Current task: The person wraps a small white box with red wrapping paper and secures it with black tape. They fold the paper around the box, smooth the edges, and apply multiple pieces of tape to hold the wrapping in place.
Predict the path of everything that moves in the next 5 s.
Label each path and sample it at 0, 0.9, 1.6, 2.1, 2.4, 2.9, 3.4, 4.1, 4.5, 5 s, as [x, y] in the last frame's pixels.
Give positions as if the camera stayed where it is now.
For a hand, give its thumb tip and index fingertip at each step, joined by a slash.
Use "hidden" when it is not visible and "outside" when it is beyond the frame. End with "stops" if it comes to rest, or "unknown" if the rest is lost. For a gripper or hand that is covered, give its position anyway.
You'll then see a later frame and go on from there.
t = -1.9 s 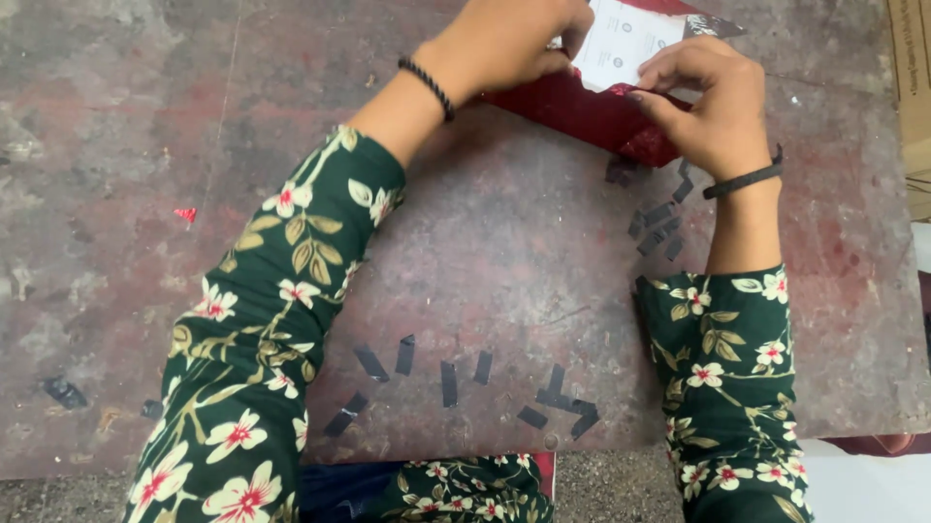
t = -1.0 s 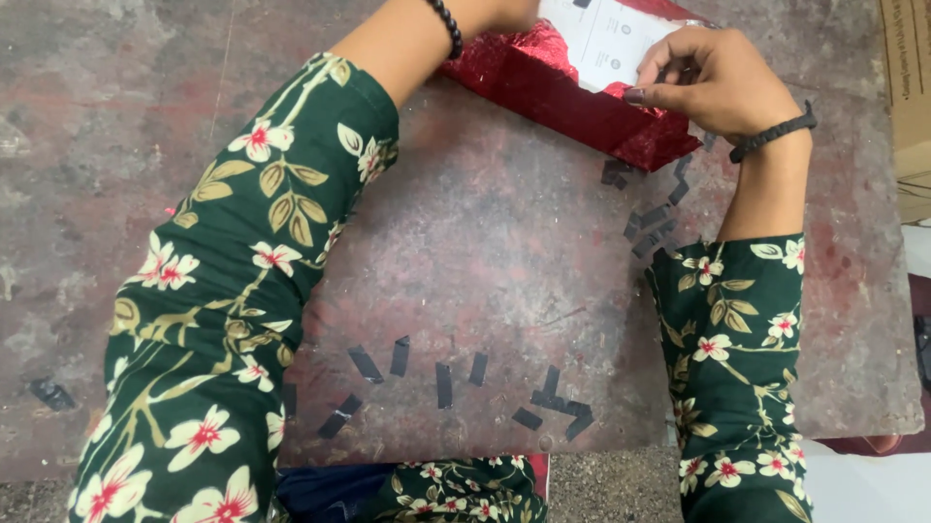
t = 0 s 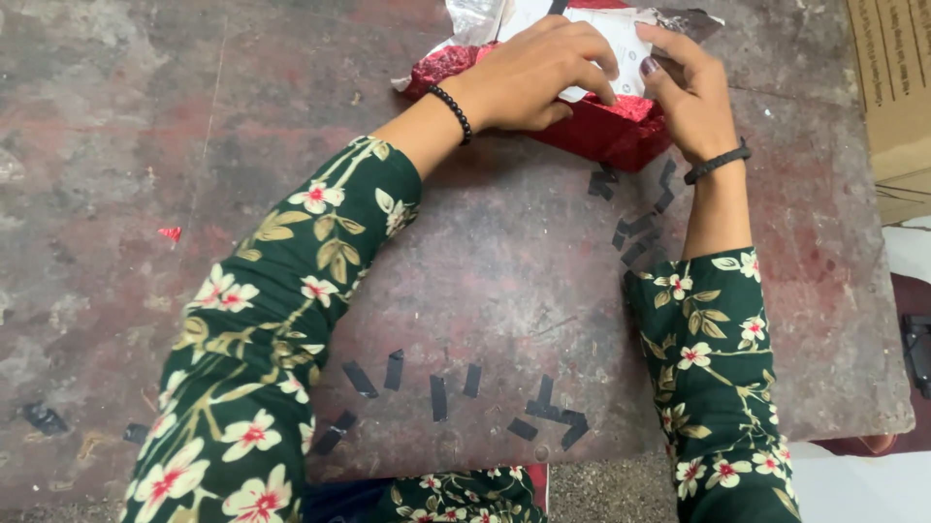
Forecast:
small white box: [579, 65] [513, 73] stops
red foil wrapping paper: [560, 109] [514, 120] [513, 125] [510, 123] [509, 123] [511, 120] [509, 121] [499, 126] stops
black tape strip: [668, 174] [668, 174] [668, 174] [668, 174] [666, 173] [664, 172] [665, 171] [574, 102] stops
left hand: [567, 108]/[605, 103] [509, 125]/[547, 107] [512, 123]/[545, 107] [512, 122]/[548, 106] [514, 122]/[550, 103] [509, 115]/[546, 100] [507, 115]/[544, 99] [516, 126]/[548, 106] [515, 126]/[547, 106] [514, 142]/[571, 109]
right hand: [647, 72]/[637, 32] [713, 132]/[711, 126] [708, 136]/[713, 131] [683, 101]/[697, 89] [636, 159]/[641, 141] [681, 151]/[682, 151] [682, 149]/[687, 144] [572, 97]/[597, 60] [573, 100]/[602, 53] [572, 102]/[601, 39]

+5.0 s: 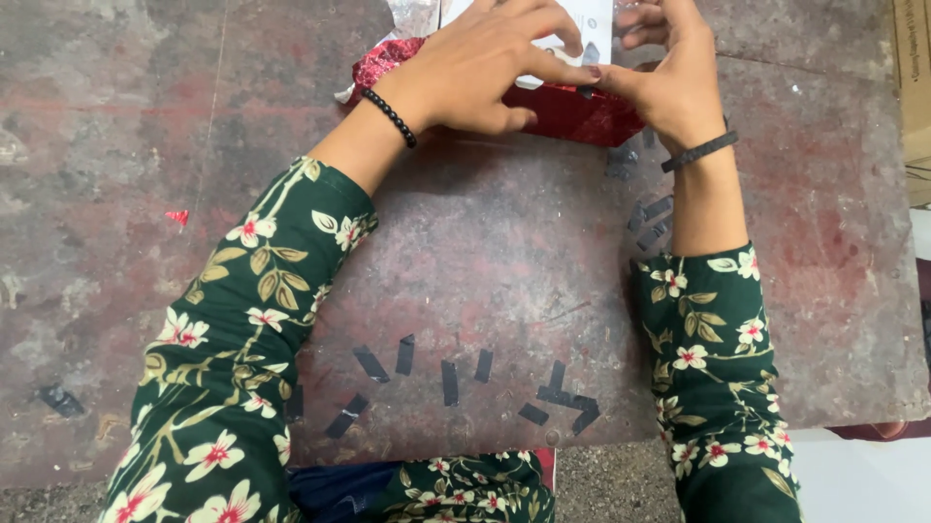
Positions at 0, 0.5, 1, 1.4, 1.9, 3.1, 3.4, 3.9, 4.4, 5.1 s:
red foil wrapping paper: [512, 99] [510, 98] [514, 97] [529, 100] [529, 100] [529, 100] [529, 100] [529, 100] [500, 129] [498, 124]
black tape strip: [589, 68] [587, 66] [582, 69] [582, 61] [582, 61] [582, 61] [582, 61] [582, 61] [563, 201] [578, 142]
black tape strip: [682, 181] [682, 181] [682, 181] [682, 181] [685, 171] [710, 153] [708, 150] [583, 172] [574, 180] [574, 150]
left hand: [527, 117]/[589, 81] [520, 121]/[575, 91] [521, 99]/[573, 87] [620, 209]/[622, 205] [651, 221]/[678, 203] [655, 213]/[674, 198] [630, 221]/[649, 208] [624, 223]/[632, 213] [622, 224]/[649, 213] [625, 233]/[631, 228]
right hand: [591, 73]/[624, 2] [601, 38]/[633, 9] [683, 52]/[700, 34] [716, 173]/[719, 168] [701, 171]/[701, 158] [731, 146]/[734, 147] [723, 142]/[716, 141] [597, 192]/[589, 162] [577, 180]/[575, 167] [579, 142]/[592, 137]

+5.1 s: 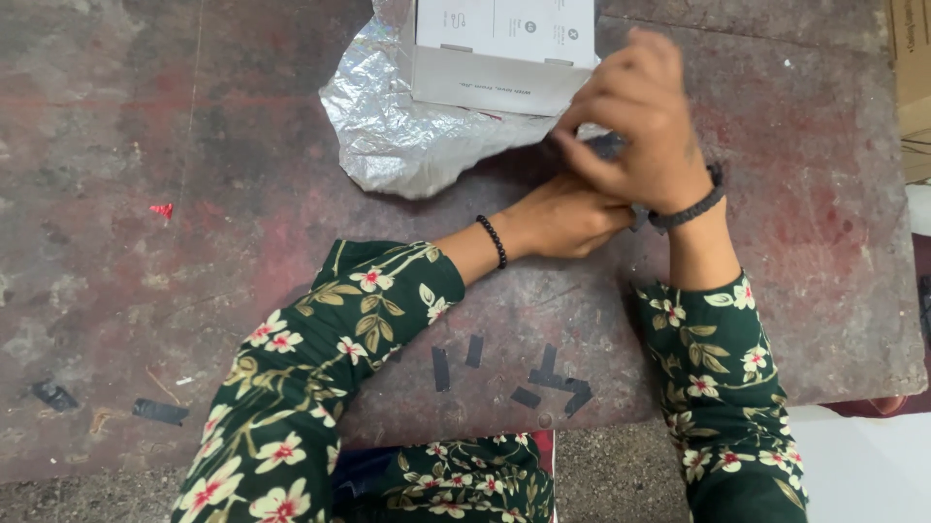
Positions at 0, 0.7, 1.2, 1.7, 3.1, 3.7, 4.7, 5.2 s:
red foil wrapping paper: [458, 119] [481, 93] [477, 88] [471, 87] [469, 92] [480, 92] [471, 91] [471, 93]
black tape strip: [562, 134] [579, 66] [577, 60] hidden hidden hidden hidden hidden
black tape strip: [553, 142] [584, 41] hidden hidden outside outside [464, 8] [455, 19]
left hand: [612, 226]/[618, 221] [535, 92]/[561, 60] [529, 92]/[559, 54] [536, 92]/[569, 47] [446, 36]/[436, 15] [454, 27]/outside [453, 26]/outside [447, 26]/outside
right hand: [560, 133]/[574, 128] [606, 32]/[607, 30] [591, 27]/outside unknown

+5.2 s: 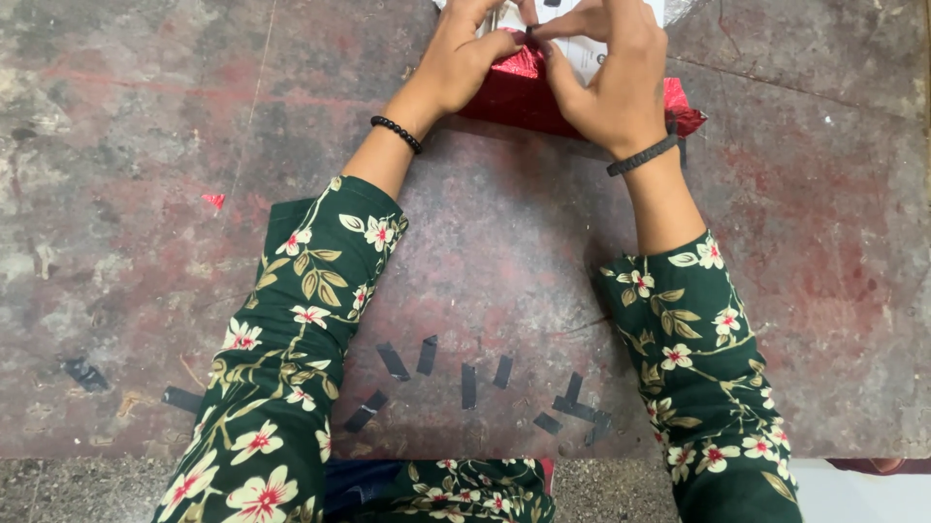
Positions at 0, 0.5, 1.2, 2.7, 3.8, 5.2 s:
black tape strip: [682, 153] [682, 153] [682, 153] [682, 153] [684, 145] [735, 61]
left hand: [512, 39]/[519, 10] [504, 32]/[520, 20] [486, 24]/[509, 21] [593, 30]/[565, 2] [605, 94]/[645, 66] [601, 100]/[639, 71]
right hand: [567, 46]/outside [578, 64]/outside [647, 63]/[660, 6] [606, 152]/[599, 145] [690, 141]/[697, 129] [725, 70]/[753, 51]

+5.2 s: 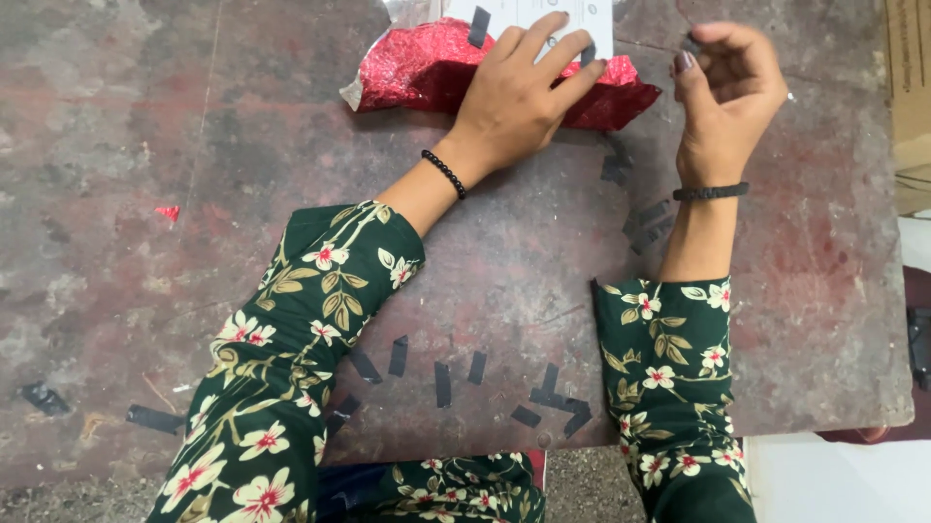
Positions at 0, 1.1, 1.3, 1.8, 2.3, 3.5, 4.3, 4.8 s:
red foil wrapping paper: [503, 81] [497, 79] [493, 78] [489, 80] [491, 83] [494, 83] [502, 87] [524, 97]
black tape strip: [689, 45] [589, 36] [589, 37] [580, 25] [583, 27] [590, 44] [593, 41] [618, 31]
left hand: [561, 92]/[595, 61] [561, 90]/[593, 51] [558, 89]/[592, 48] [561, 94]/[581, 23] [563, 100]/[590, 20] [566, 104]/[586, 47] [571, 108]/[593, 49] unknown
right hand: [681, 55]/[706, 34] [601, 28]/[615, 4] [604, 36]/[612, 12] [599, 38]/[609, 2] [600, 41]/[601, 0] [587, 22]/outside [704, 21]/[709, 29] [576, 137]/[582, 144]

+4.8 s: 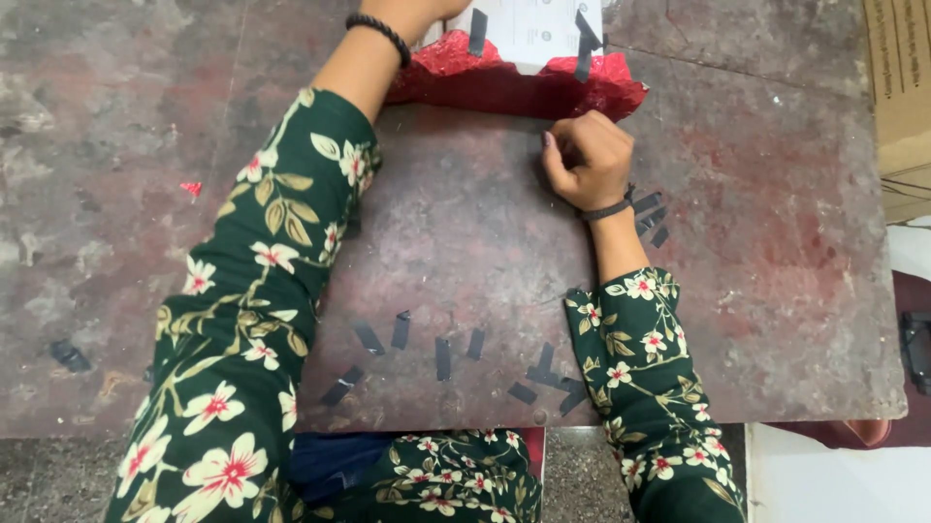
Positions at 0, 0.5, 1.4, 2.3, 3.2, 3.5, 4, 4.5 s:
small white box: [509, 43] [520, 52] [521, 47] [507, 45] [507, 43] [506, 43] [511, 43] [513, 66]
red foil wrapping paper: [500, 94] [521, 103] [517, 93] [509, 87] [508, 85] [510, 88] [502, 96] [503, 108]
black tape strip: [585, 58] [591, 50] [581, 51] [581, 51] [581, 51] [581, 51] [581, 51] [599, 39]
black tape strip: [477, 32] [506, 84] [488, 58] [488, 58] [488, 58] [488, 58] [488, 58] [523, 84]
right hand: [551, 132]/[557, 139] [552, 125]/[558, 104] [504, 132]/[513, 74] [506, 110]/[484, 36] [509, 104]/[499, 49] [500, 123]/[495, 63] [538, 121]/[539, 107] [556, 125]/[558, 112]

